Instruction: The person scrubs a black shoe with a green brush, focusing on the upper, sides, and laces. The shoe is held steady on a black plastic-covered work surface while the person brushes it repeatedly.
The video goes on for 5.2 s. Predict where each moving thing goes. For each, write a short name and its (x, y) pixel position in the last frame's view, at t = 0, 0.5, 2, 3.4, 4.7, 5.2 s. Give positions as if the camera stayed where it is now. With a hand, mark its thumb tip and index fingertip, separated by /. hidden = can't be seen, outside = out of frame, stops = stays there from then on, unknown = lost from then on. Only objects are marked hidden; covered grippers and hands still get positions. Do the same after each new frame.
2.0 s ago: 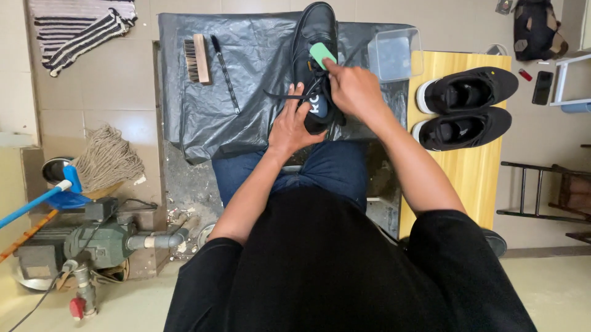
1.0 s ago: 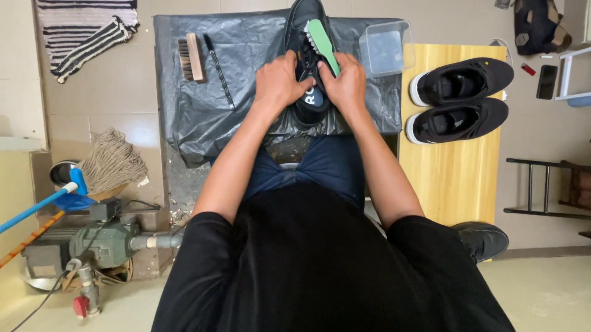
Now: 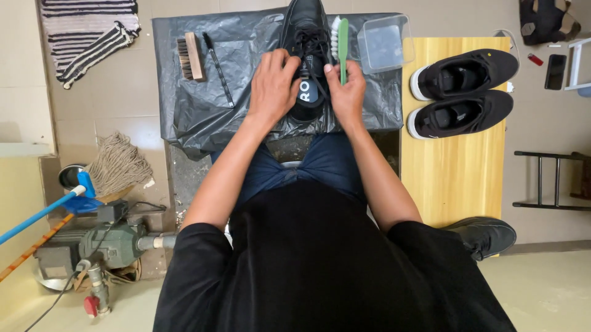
green brush with white bristles: (341, 48) (313, 54) (251, 44) (350, 27) (319, 48) (321, 51)
black lace-up shoe with blue lettered insole: (307, 53) (306, 55) (306, 20) (311, 52) (311, 44) (313, 44)
left hand: (296, 78)/(294, 61) (306, 62)/(295, 49) (326, 84)/(320, 85) (316, 67)/(315, 64) (310, 57)/(321, 57) (312, 58)/(321, 60)
right hand: (327, 68)/(335, 72) (313, 82)/(330, 75) (273, 59)/(273, 63) (345, 40)/(348, 41) (327, 67)/(320, 49) (326, 69)/(321, 57)

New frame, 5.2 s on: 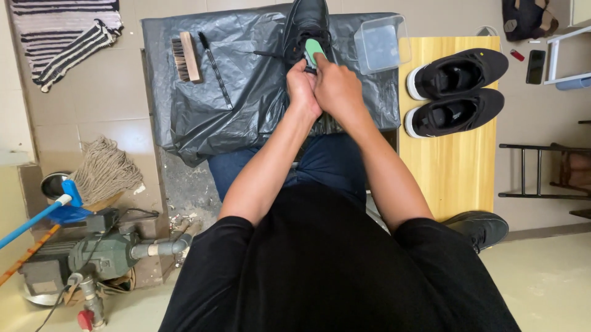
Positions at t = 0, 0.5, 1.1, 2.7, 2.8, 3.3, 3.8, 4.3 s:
green brush with white bristles: (315, 54) (318, 76) (320, 81) (337, 59) (335, 60) (334, 60) (340, 30) (330, 10)
black lace-up shoe with blue lettered insole: (305, 46) (305, 49) (305, 53) (300, 69) (301, 70) stops
left hand: (305, 60)/(314, 63) (305, 59)/(309, 63) (302, 61)/(297, 78) (307, 62)/(305, 55) (310, 57)/(301, 55) unknown
right hand: (321, 73)/(315, 61) (328, 91)/(319, 78) (330, 98)/(323, 80) (310, 89)/(329, 81) (312, 89)/(327, 83) (317, 89)/(330, 81) (322, 27)/(328, 25) (318, 19)/(323, 30)

